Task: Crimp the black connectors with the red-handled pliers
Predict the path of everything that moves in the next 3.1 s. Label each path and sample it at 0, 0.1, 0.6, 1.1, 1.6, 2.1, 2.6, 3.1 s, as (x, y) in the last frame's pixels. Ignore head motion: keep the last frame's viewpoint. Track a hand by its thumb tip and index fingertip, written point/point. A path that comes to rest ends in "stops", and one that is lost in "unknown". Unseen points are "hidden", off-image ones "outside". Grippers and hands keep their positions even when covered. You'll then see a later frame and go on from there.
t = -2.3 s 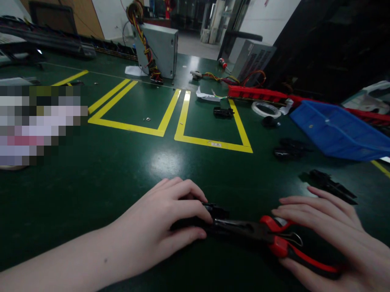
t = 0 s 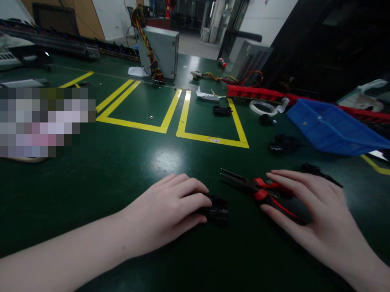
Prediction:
black plastic connector: (210, 210) (210, 210) (203, 205) (215, 204) (219, 198) (207, 200) (206, 205) (205, 206)
left hand: (199, 213)/(214, 206) (199, 213)/(213, 206) (211, 229)/(211, 214) (205, 225)/(207, 206) (204, 218)/(206, 208) (198, 218)/(206, 211) stops
right hand: (268, 204)/(265, 179) (269, 208)/(257, 186) (220, 224)/(206, 217) (209, 218)/(210, 211) (213, 217)/(215, 213) (229, 211)/(208, 211) (228, 209)/(211, 207) (227, 210)/(207, 209)

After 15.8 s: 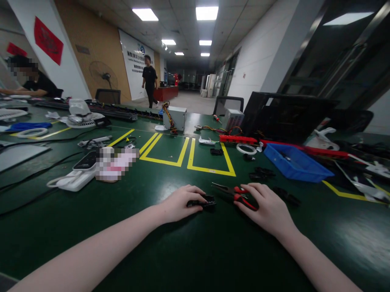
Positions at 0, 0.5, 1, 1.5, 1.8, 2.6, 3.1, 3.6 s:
red-handled needle-nose pliers: (238, 194) (235, 205) stops
left hand: (200, 209)/(208, 204) (201, 207)/(206, 204) (200, 206)/(207, 203) (201, 206)/(206, 203) (201, 206)/(208, 198) (201, 206)/(205, 203) (201, 206)/(206, 202) (202, 206)/(208, 193)
right hand: (237, 200)/(240, 186) (238, 211)/(235, 194) (238, 211)/(236, 193) (238, 213)/(235, 197) (236, 214)/(233, 195) (236, 213)/(236, 200) stops

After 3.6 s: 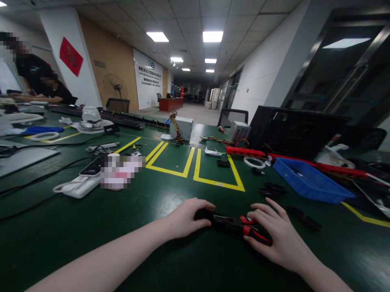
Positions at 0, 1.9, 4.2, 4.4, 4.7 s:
left hand: (210, 225)/(217, 210) (209, 219)/(220, 219) unknown
right hand: (246, 234)/(246, 220) (253, 233)/(252, 215) (250, 233)/(248, 214) stops

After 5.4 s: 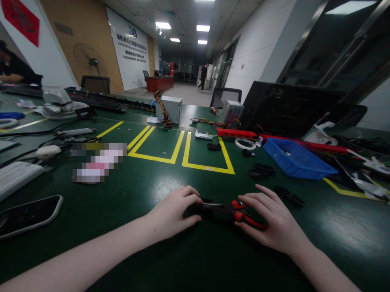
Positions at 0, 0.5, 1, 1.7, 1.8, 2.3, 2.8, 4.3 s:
left hand: (198, 218)/(204, 206) (197, 211)/(202, 209) (195, 210)/(202, 207) (193, 211)/(200, 210) (194, 211)/(200, 210) (195, 212)/(202, 202) stops

